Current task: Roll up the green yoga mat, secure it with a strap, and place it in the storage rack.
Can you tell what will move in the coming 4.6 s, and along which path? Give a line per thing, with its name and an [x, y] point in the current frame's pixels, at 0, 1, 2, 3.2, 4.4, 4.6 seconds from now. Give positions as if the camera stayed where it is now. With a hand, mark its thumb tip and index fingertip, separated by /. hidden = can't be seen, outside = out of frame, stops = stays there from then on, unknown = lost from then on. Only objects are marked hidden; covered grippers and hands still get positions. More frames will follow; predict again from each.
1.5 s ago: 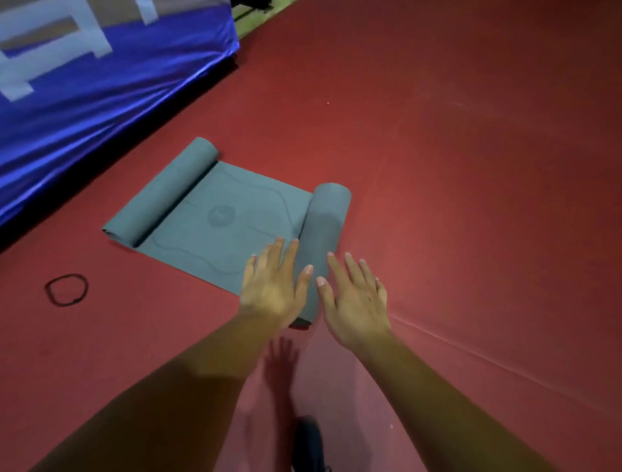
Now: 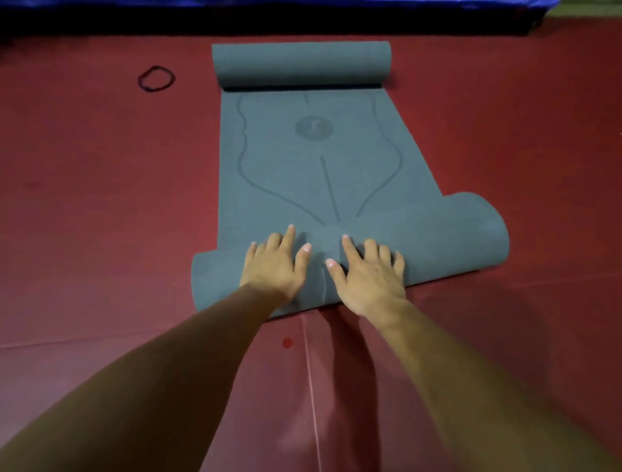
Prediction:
green yoga mat: [326, 180] [380, 296] [396, 359] [381, 341] [373, 316] [368, 312]
left hand: [304, 248]/[287, 226] [394, 447]/[368, 428] outside [390, 470]/[359, 466] [403, 443]/[385, 434] [403, 466]/[387, 433]
right hand: [330, 260]/[347, 236] [417, 458]/[423, 425] outside outside/[427, 452] [422, 462]/[421, 431] [422, 462]/[421, 432]

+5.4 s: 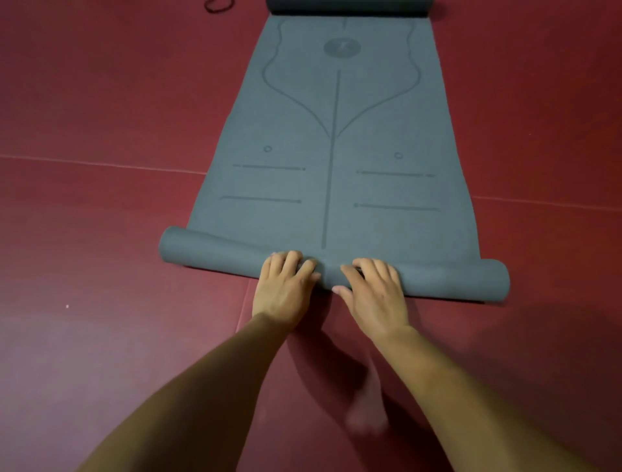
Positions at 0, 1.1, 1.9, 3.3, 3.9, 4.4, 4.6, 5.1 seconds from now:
green yoga mat: [335, 161] [324, 129] [327, 120] [340, 89] [331, 77] stops
left hand: [315, 272]/[307, 263] [322, 244]/[314, 233] [322, 223]/[316, 215] [328, 183]/[320, 177] [326, 174]/[318, 170] [325, 166]/[318, 167] [327, 160]/[319, 163] [326, 160]/[321, 154]
right hand: [338, 287]/[350, 272] [338, 244]/[345, 230] [335, 222]/[347, 216] [340, 179]/[346, 177] [336, 171]/[346, 170] [331, 172]/[345, 168] [333, 172]/[344, 163] [336, 158]/[346, 152]

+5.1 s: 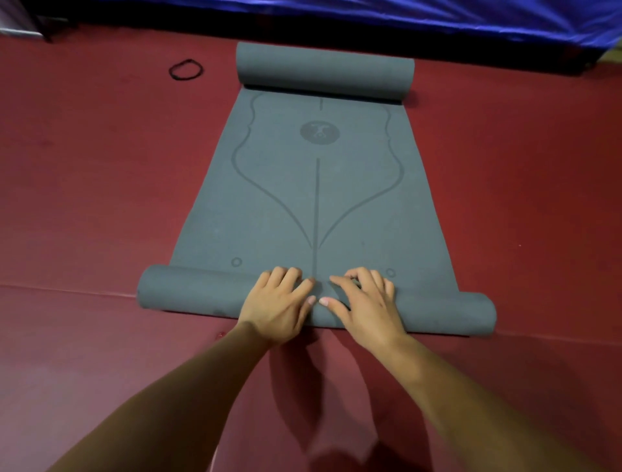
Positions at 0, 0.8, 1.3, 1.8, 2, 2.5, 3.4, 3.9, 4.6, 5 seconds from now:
green yoga mat: [317, 198] [314, 185] [309, 174] [315, 165] [319, 163] [325, 152] [314, 140] [320, 137] [310, 120] [311, 115]
left hand: [310, 296]/[304, 282] [311, 267]/[307, 259] [310, 260]/[306, 249] [313, 235]/[304, 235] [321, 243]/[305, 235] [323, 226]/[308, 219] [321, 201]/[311, 206] [325, 202]/[314, 190] [317, 197]/[310, 180] [315, 181]/[313, 174]
right hand: [324, 299]/[334, 281] [320, 288]/[333, 267] [320, 261]/[333, 245] [330, 258]/[341, 242] [332, 244]/[341, 232] [332, 246]/[344, 224] [340, 231]/[348, 212] [338, 205]/[348, 188] [336, 188]/[347, 170] [334, 191]/[342, 180]

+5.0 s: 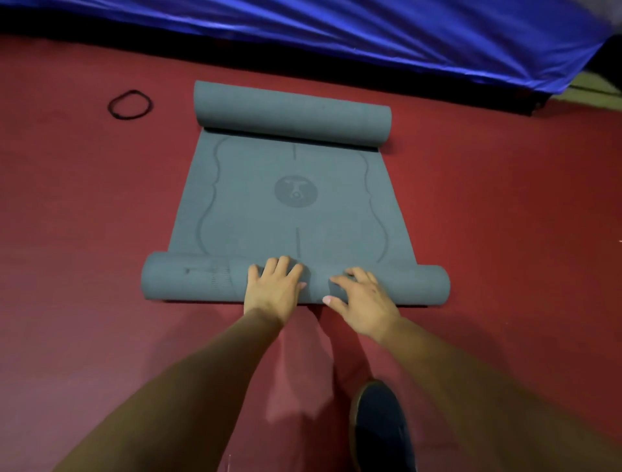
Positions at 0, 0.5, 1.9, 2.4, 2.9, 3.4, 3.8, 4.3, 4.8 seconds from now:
green yoga mat: [294, 201] [300, 193] [303, 164] [305, 157] [312, 149] [312, 140] [302, 131] [293, 125] [299, 123]
left hand: [302, 280]/[298, 267] [309, 266]/[297, 250] [302, 199]/[290, 194] [301, 193]/[292, 182] [301, 188]/[290, 174] [307, 161]/[294, 159] [307, 151]/[290, 147] [297, 144]/[287, 136] [299, 127]/[284, 128]
right hand: [326, 295]/[332, 275] [321, 266]/[329, 243] [315, 219]/[327, 202] [315, 198]/[324, 184] [315, 184]/[322, 172] [318, 166]/[328, 164] [314, 154]/[324, 153] [310, 138]/[320, 139] [307, 139]/[317, 136]

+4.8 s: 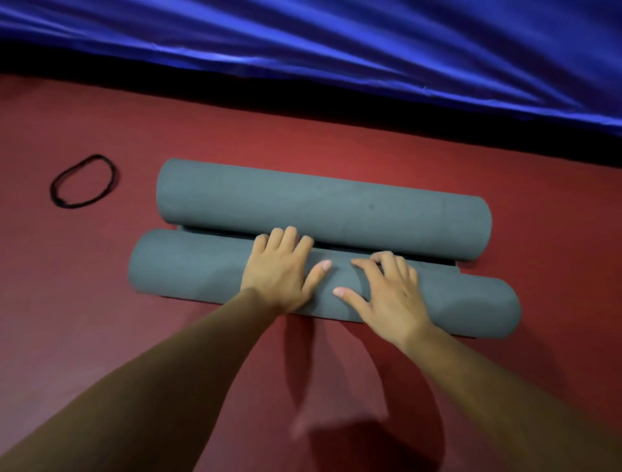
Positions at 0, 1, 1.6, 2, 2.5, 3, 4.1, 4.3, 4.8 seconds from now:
green yoga mat: [325, 247] [331, 220] [332, 205] [333, 202] [335, 197] [338, 199] [344, 182] [347, 180] [351, 170]
left hand: [323, 260]/[299, 252] [325, 220]/[310, 205] [332, 210]/[316, 186] [333, 195]/[311, 187] [340, 200]/[319, 176] [340, 203]/[315, 169] [335, 178]/[315, 155] [340, 182]/[314, 155] [341, 171]/[317, 154]
right hand: [338, 287]/[357, 264] [340, 213]/[361, 191] [343, 198]/[360, 189] [347, 212]/[357, 204] [351, 206]/[364, 196] [351, 193]/[359, 189] [346, 173]/[355, 173] [352, 169]/[358, 169] [350, 167]/[359, 173]

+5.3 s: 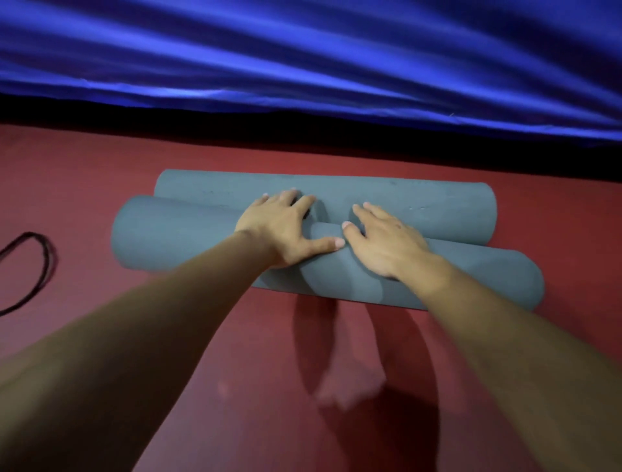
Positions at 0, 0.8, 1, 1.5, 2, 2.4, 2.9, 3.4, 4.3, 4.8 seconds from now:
green yoga mat: [328, 238] [320, 230] [325, 226] [328, 217] [327, 208] [329, 203] [332, 196] [335, 190] [334, 183] [333, 182]
left hand: [341, 241]/[311, 200] [336, 236]/[298, 181] [336, 229]/[299, 177] [333, 210]/[306, 169] [331, 190]/[311, 150] [329, 175]/[310, 144] [330, 168]/[309, 136] [340, 177]/[315, 139] [344, 189]/[318, 146] [312, 226]/[332, 159]
right hand: [347, 222]/[357, 202] [341, 224]/[356, 216] [342, 222]/[353, 206] [350, 198]/[358, 209] [352, 189]/[355, 163] [346, 188]/[355, 154] [350, 189]/[360, 195] [355, 163]/[366, 176] [348, 194]/[366, 170] [342, 230]/[350, 159]

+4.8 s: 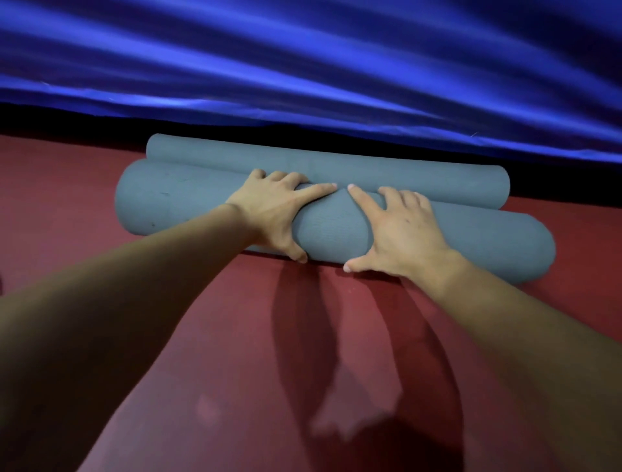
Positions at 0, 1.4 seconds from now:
green yoga mat: [333, 210] [307, 350]
left hand: [308, 263]/[333, 183] [306, 344]/[279, 283]
right hand: [343, 268]/[354, 184] [342, 342]/[367, 303]

